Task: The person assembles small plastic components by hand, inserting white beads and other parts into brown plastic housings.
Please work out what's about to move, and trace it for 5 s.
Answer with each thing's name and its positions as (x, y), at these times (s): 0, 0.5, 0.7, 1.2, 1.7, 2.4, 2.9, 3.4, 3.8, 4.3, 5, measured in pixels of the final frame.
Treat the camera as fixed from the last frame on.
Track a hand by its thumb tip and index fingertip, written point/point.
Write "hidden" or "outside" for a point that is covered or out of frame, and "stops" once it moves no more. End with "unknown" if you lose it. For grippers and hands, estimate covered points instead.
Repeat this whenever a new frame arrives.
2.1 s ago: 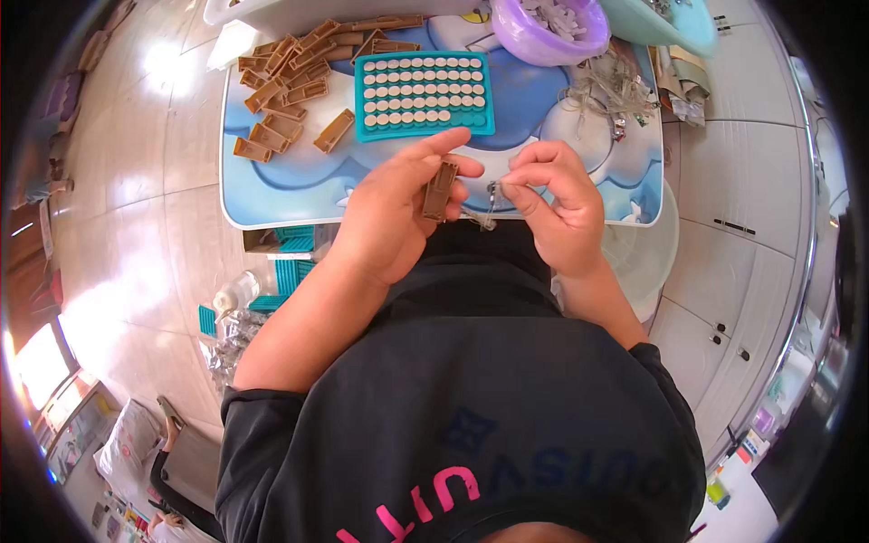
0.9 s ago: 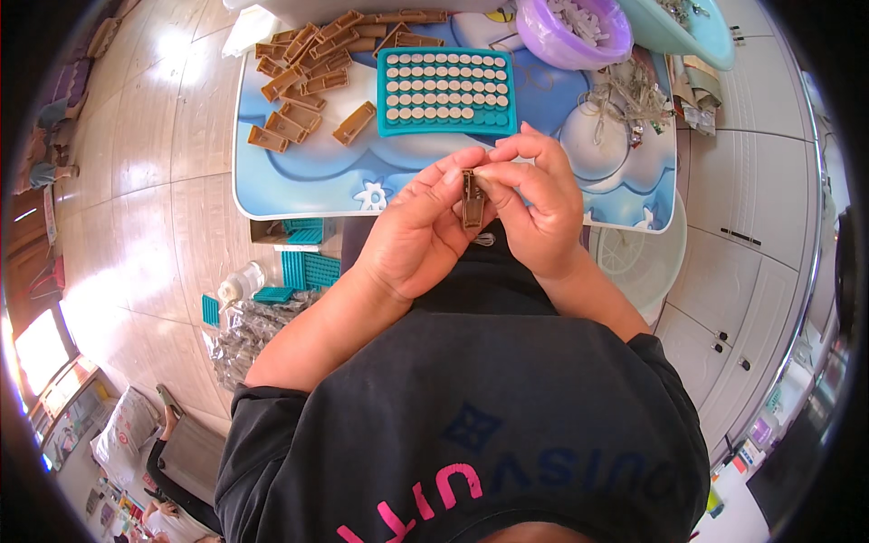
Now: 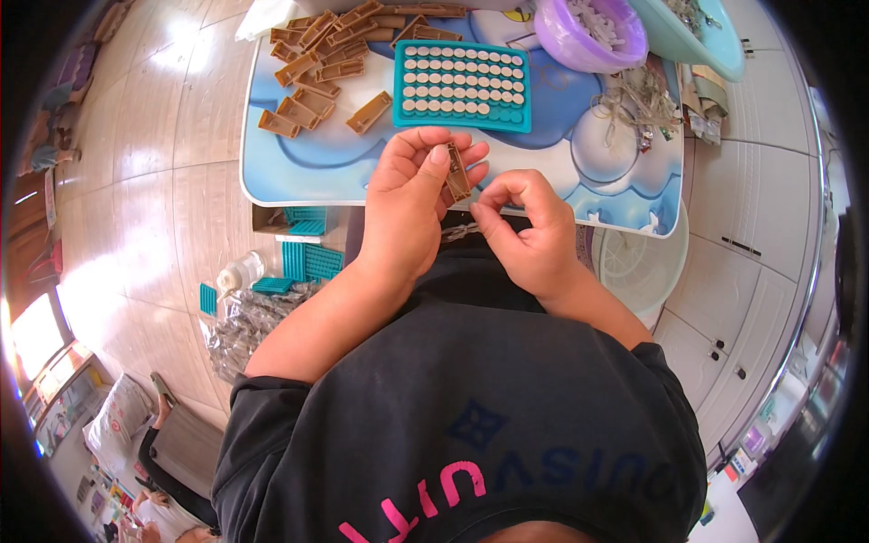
brown plastic housing half: (456, 172) (454, 168) (456, 174) (450, 176) (449, 166) (453, 161) (453, 160) (452, 160) (449, 168) (431, 178) (449, 182)
LED wire string with circuit board: (460, 231) (452, 223) (463, 221) (450, 225) (448, 212) (447, 208) (446, 206) (447, 206) (443, 213) (439, 223) (456, 228)
brown plastic housing cover: (369, 113) (369, 113) (369, 113) (369, 113) (369, 113) (369, 113) (369, 113) (369, 113) (369, 113) (365, 120) (461, 168)
silver button cell: (483, 109) (483, 109) (483, 109) (483, 109) (457, 141) hidden hidden hidden hidden hidden hidden
silver button cell: (471, 109) (471, 109) (471, 109) (471, 109) (471, 109) (473, 118) (453, 143) hidden hidden hidden hidden
silver button cell: (459, 107) (459, 107) (459, 107) (459, 107) (459, 107) (459, 107) (459, 107) (453, 132) hidden hidden hidden
left hand: (440, 146)/(446, 134) (444, 148)/(450, 137) (439, 144)/(450, 135) (439, 146)/(454, 135) (434, 139)/(452, 130) (438, 139)/(452, 130) (438, 139)/(452, 129) (437, 138)/(452, 131) (439, 136)/(452, 130) (425, 147)/(442, 150) (441, 145)/(460, 149)
right hand: (477, 212)/(491, 194) (469, 211)/(465, 193) (484, 191)/(487, 173) (497, 143)/(502, 133) (469, 146)/(482, 136) (484, 122)/(487, 112) (468, 144)/(469, 132) (469, 137)/(478, 128) (458, 150)/(462, 142) (387, 111)/(375, 97) (473, 197)/(476, 151)

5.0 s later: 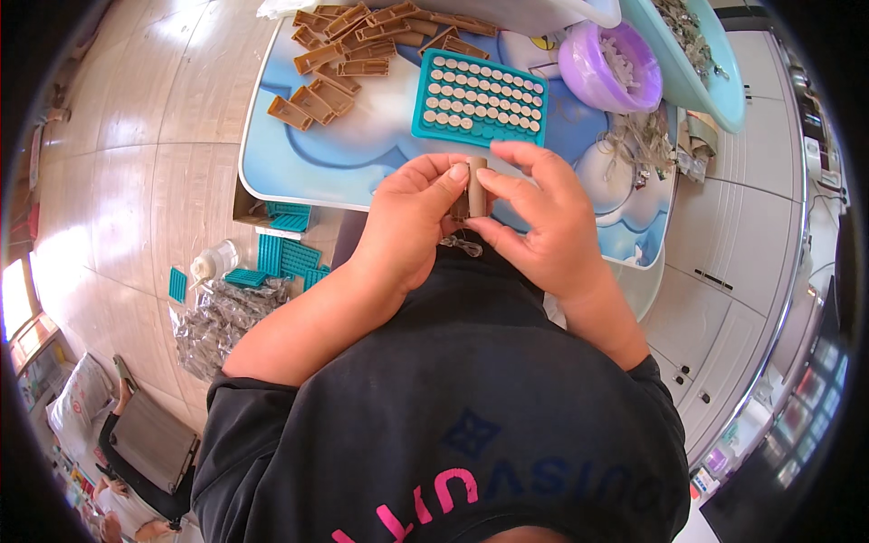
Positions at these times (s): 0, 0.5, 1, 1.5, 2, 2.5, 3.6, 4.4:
brown plastic housing half: (459, 198) (470, 198) (477, 197) (507, 201) (509, 194) (498, 196) stops
LED wire string with circuit board: (460, 244) (468, 244) (462, 243) (476, 241) (489, 238) (486, 247) stops
brown plastic housing cover: (478, 187) (486, 201) (484, 191) (511, 194) (513, 188) (501, 194) stops
clear plastic pull tab: hidden hidden hidden hidden hidden hidden (532, 169) (511, 173)
left hand: (457, 161)/(473, 166) (456, 153)/(490, 159) (483, 179)/(481, 154) (501, 216)/(492, 185) (500, 206)/(493, 193) (495, 162)/(516, 168) (483, 157)/(505, 166) (487, 161)/(511, 169)
right hand: (482, 217)/(494, 173) (484, 236)/(504, 178) (485, 230)/(502, 171) (534, 196)/(524, 171) (530, 185)/(521, 168) (629, 73)/(631, 67) (537, 170)/(545, 163) (510, 183)/(523, 174)

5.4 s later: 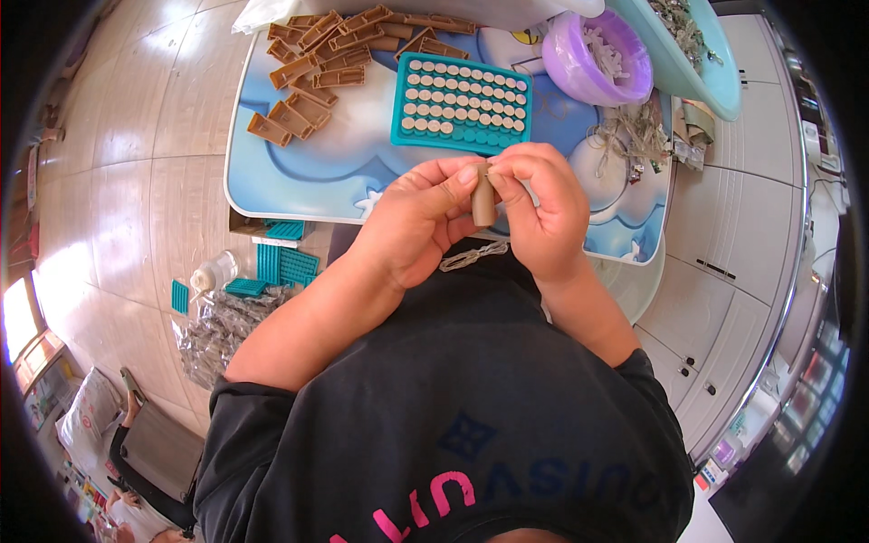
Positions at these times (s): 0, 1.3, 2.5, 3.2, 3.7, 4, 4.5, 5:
brown plastic housing half: (482, 195) (611, 274) hidden hidden hidden hidden hidden hidden
brown plastic housing cover: (483, 195) (611, 274) hidden hidden hidden hidden hidden hidden
brown plastic housing half: hidden hidden hidden hidden (472, 217) (476, 221) (467, 197) (465, 193)
LED wire string with circuit board: hidden hidden (477, 242) (471, 269) (473, 289) (473, 285) (460, 259) (475, 250)
left hand: (469, 165)/(491, 172) (344, 72)/(339, 58) (534, 205)/(550, 228) (513, 205)/(512, 209) (449, 158)/(493, 171) (460, 173)/(484, 167) (467, 178)/(468, 150) (458, 170)/(460, 147)
right hand: (497, 174)/(505, 169) (621, 275)/(625, 273) (554, 220)/(553, 205) (534, 198)/(544, 195) (489, 205)/(501, 200) (492, 198)/(503, 196) (477, 233)/(500, 216) (481, 230)/(492, 211)

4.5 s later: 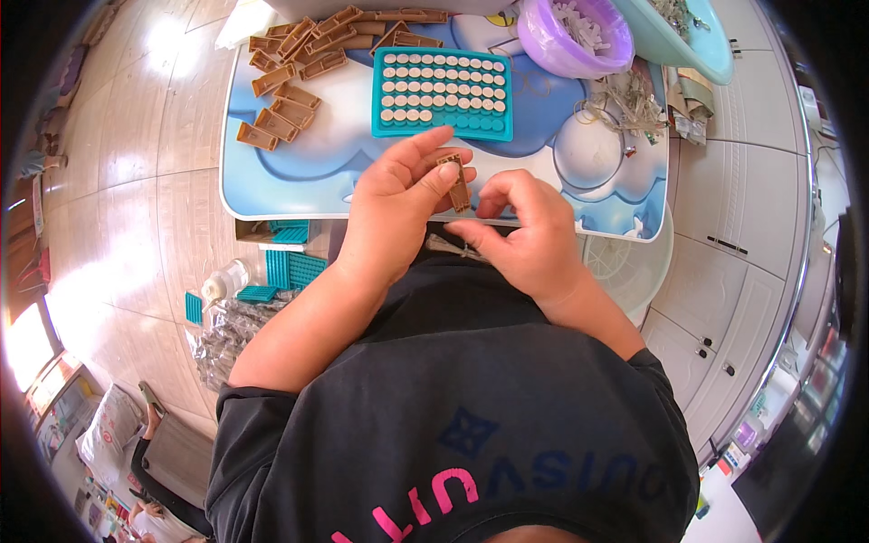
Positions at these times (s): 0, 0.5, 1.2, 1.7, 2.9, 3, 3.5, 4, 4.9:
brown plastic housing half: (455, 183) (452, 179) (454, 185) (434, 182) (411, 168) (411, 168) (411, 166) (412, 169) (406, 185)
LED wire string with circuit board: (452, 246) (466, 236) (457, 224) (445, 229) (422, 216) stops
silver button cell: (425, 115) (425, 115) (425, 115) (425, 115) (408, 152) hidden hidden hidden hidden
silver button cell: (413, 115) (413, 115) (413, 115) (413, 115) (413, 131) (406, 143) (408, 149) hidden hidden
silver button cell: (399, 114) (399, 114) (399, 114) (399, 114) (399, 114) (399, 114) (402, 116) (401, 144) hidden
left hand: (451, 164)/(452, 136) (441, 156)/(444, 134) (439, 159)/(448, 147) (423, 158)/(438, 144) (394, 145)/(408, 138) (393, 146)/(406, 138) (392, 145)/(406, 139) (392, 145)/(405, 136) (394, 145)/(411, 141)
right hand: (467, 218)/(489, 199) (472, 215)/(480, 194) (468, 200)/(467, 180) (454, 141)/(457, 130) (429, 137)/(431, 126) (427, 148)/(429, 137) (422, 123)/(418, 111) (418, 151)/(421, 143) (324, 119)/(322, 106)

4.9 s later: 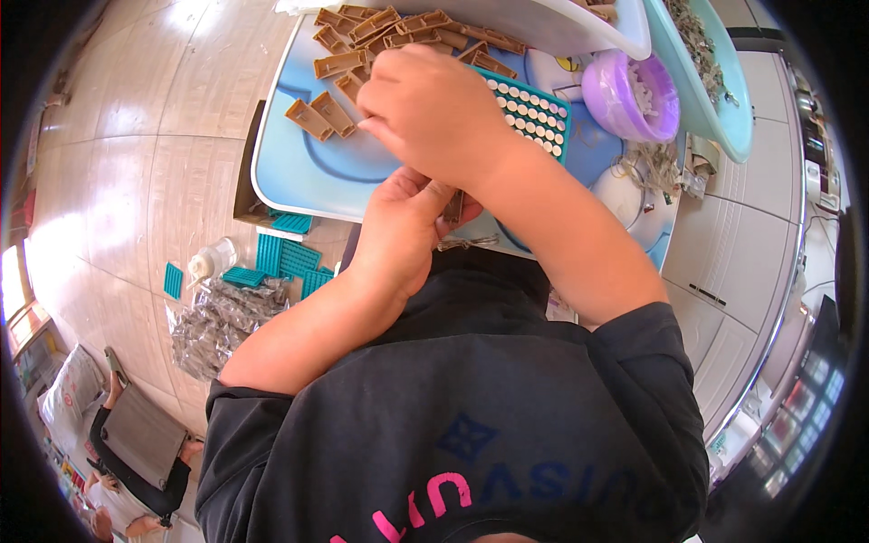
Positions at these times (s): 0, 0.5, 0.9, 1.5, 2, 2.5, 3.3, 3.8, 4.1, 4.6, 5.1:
brown plastic housing half: (454, 206) (483, 216) (506, 229) (496, 229) (506, 221) (539, 237) (526, 227) (519, 225) stops
LED wire string with circuit board: (468, 242) (498, 257) (514, 276) hidden hidden hidden (507, 273) (509, 272) (510, 273) (509, 277) (520, 275)
brown plastic housing cover: (354, 92) (573, 204) (569, 205) (515, 233) (515, 219) (546, 234) (533, 223) (525, 223) (525, 228) stops
clear plastic pull tab: hidden hidden hidden hidden hidden hidden hidden (639, 82) (642, 89) (659, 88) (653, 120)
left hand: (451, 165)/(465, 164) (481, 185)/(493, 178) (509, 198)/(523, 193) (487, 179)/(521, 196) (525, 226)/(525, 189) (525, 249)/(529, 219) (529, 213)/(543, 201) (521, 200)/(538, 193) (523, 205)/(538, 198) (519, 199)/(535, 197) (513, 198)/(533, 198)
right hand: (381, 121)/(384, 106) (587, 190)/(583, 181) (556, 215)/(585, 173) (504, 263)/(532, 190) (508, 252)/(533, 190) (556, 246)/(555, 215) (641, 88)/(642, 80) (650, 83)/(645, 76) (655, 92)/(653, 89) (667, 93)/(659, 92) (656, 121)/(660, 118)

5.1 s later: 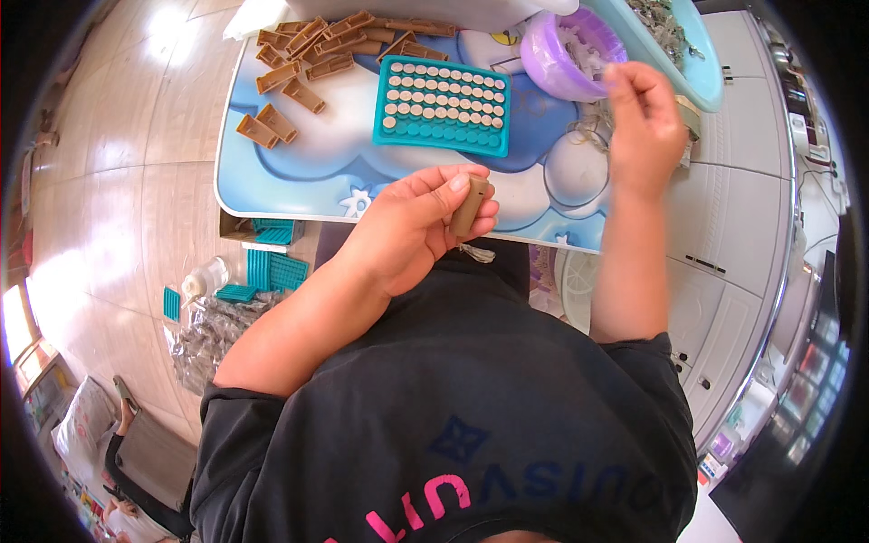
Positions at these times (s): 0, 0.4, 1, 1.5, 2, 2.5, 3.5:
brown plastic housing half: (468, 206) (459, 197) (459, 200) (463, 203) (463, 204) (459, 188) hidden
LED wire string with circuit board: (477, 252) (473, 246) (470, 247) (471, 250) (471, 250) (455, 258) hidden
brown plastic housing cover: (470, 206) (459, 197) (459, 200) (463, 203) (463, 204) (459, 188) hidden
clear plastic pull tab: (600, 75) (477, 182) (478, 185) (481, 191) (479, 192) hidden hidden
left hand: (458, 175)/(483, 173) (447, 166)/(473, 170) (449, 166)/(476, 168) (453, 170)/(483, 171) (457, 169)/(481, 175) (443, 158)/(462, 165) (336, 65)/(328, 65)
right hand: (602, 75)/(608, 72) (495, 190)/(500, 183) (496, 191)/(501, 185) (495, 194)/(499, 189) (489, 197)/(495, 189) (465, 212)/(481, 185) (617, 262)/(620, 264)

